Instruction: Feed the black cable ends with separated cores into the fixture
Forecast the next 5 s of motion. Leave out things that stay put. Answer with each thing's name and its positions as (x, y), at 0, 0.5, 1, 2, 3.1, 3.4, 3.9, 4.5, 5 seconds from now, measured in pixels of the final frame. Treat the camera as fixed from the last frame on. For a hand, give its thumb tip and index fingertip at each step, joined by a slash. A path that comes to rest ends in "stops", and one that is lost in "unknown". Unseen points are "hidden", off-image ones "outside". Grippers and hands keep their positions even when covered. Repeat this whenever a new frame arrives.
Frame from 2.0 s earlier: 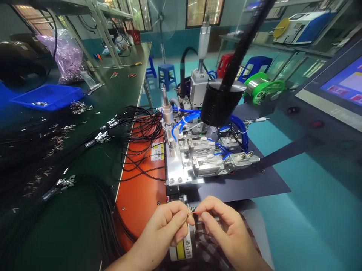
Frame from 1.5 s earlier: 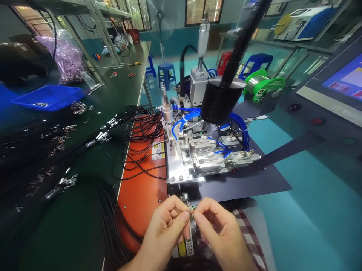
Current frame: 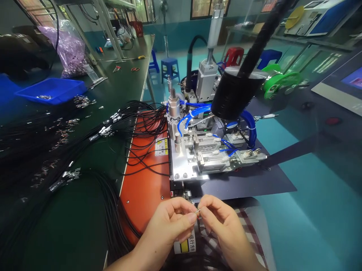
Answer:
black cable with separated colored cores: (197, 213) (197, 222) (186, 203) (186, 202) (190, 207) (187, 199) (188, 193) stops
left hand: (200, 212)/(197, 217) (202, 222)/(194, 224) (190, 198)/(182, 208) (189, 199)/(183, 209) (193, 203)/(186, 210) (180, 201)/(184, 201) (167, 200)/(189, 193) (167, 201)/(189, 192) (171, 198)/(188, 191)
right hand: (198, 206)/(200, 215) (193, 206)/(198, 219) (190, 199)/(189, 203) (189, 201)/(192, 211) (193, 206)/(197, 218) (197, 192)/(201, 203) (191, 188)/(196, 198) stops

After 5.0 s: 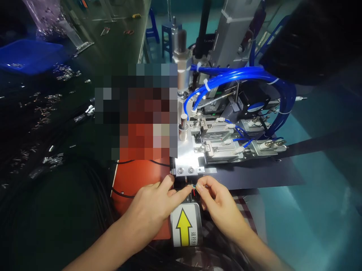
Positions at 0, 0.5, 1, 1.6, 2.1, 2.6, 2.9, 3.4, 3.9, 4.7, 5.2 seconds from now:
left hand: (171, 193)/(190, 185) (170, 193)/(190, 185) (172, 193)/(190, 185) (172, 196)/(190, 186) (170, 197)/(188, 187) (173, 197)/(187, 189) (172, 194)/(186, 188) (172, 194)/(186, 188) (170, 196)/(186, 188) (172, 196)/(187, 189) (173, 198)/(186, 191)
right hand: (197, 184)/(198, 193) (196, 183)/(198, 192) (196, 183)/(197, 193) (197, 184)/(195, 189) (198, 183)/(198, 190) (197, 192)/(197, 199) (197, 186)/(198, 194) (193, 181)/(192, 187) (196, 183)/(196, 189) stops

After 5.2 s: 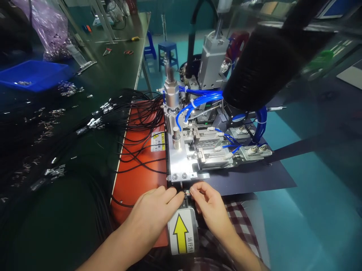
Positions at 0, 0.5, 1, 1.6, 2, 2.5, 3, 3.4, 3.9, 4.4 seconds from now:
black cable with separated colored cores: (185, 193) (184, 194) (186, 193) (170, 200) (168, 198) (157, 172) stops
black cable with separated colored cores: hidden hidden hidden hidden hidden outside (174, 257) (202, 245) (204, 216) (197, 220)
left hand: (171, 204)/(183, 197) (167, 208)/(182, 194) (174, 208)/(184, 196) (147, 223)/(160, 201) (152, 221)/(155, 198) (139, 192)/(154, 181) (149, 246)/(162, 250) (196, 246)/(212, 222) (204, 223)/(209, 234) (193, 221)/(198, 226)
right hand: (191, 186)/(192, 195) (192, 185)/(193, 197) (192, 187)/(192, 198) (192, 190)/(193, 202) (204, 192)/(197, 200) (223, 210)/(220, 223) (218, 230)/(215, 226) (215, 241)/(215, 239) (224, 209)/(214, 217) (203, 221)/(208, 232)

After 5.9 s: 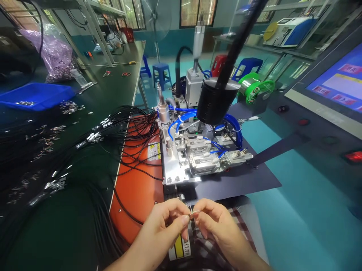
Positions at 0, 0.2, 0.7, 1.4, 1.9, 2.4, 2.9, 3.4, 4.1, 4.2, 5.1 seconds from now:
black cable with separated colored cores: (190, 215) (189, 213) (180, 213) (186, 211) (187, 215) (189, 220) (187, 212) (187, 211) (185, 212) (185, 212) (180, 197)
left hand: (193, 214)/(193, 220) (193, 214)/(191, 220) (185, 200)/(180, 213) (187, 207)/(182, 215) (188, 213)/(184, 217) (190, 221)/(185, 224) (190, 210)/(183, 217) (190, 209)/(183, 218) (188, 214)/(183, 221) (188, 214)/(183, 221) (170, 206)/(179, 200)
right hand: (195, 212)/(196, 219) (192, 210)/(197, 219) (181, 214)/(186, 229) (188, 214)/(190, 217) (189, 212)/(193, 222) (189, 209)/(194, 218) (187, 211)/(193, 220) (187, 208)/(191, 218) (186, 210)/(188, 218) (186, 209)/(189, 218) (185, 191)/(189, 201)

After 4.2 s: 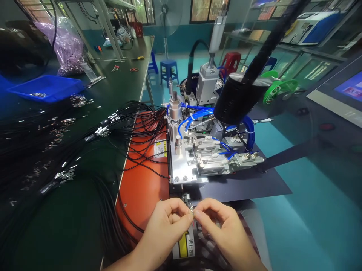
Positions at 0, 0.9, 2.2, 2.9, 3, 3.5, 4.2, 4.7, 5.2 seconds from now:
black cable with separated colored cores: (192, 212) (186, 196) stops
left hand: (196, 214)/(190, 221) (176, 204)/(185, 199) (175, 202)/(185, 194) (175, 199)/(186, 193) (175, 199)/(186, 193) (175, 201)/(186, 194) (178, 200)/(187, 196) (177, 202)/(187, 197) (174, 202)/(185, 200)
right hand: (194, 210)/(195, 219) (192, 191)/(195, 201) (191, 191)/(193, 200) (192, 191)/(194, 200) (193, 192)/(194, 200) (194, 194)/(194, 201) (192, 190)/(195, 202) (189, 199)/(193, 210) (193, 197)/(194, 204)

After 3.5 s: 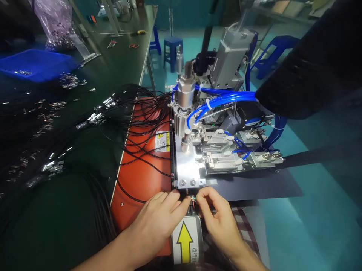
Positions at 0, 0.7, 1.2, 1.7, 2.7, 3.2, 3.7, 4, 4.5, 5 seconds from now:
right hand: (200, 197)/(199, 205) (197, 193)/(200, 205) (194, 203)/(198, 215) (198, 201)/(200, 209) (194, 193)/(197, 200) (200, 190)/(199, 197) (197, 192)/(196, 203) stops

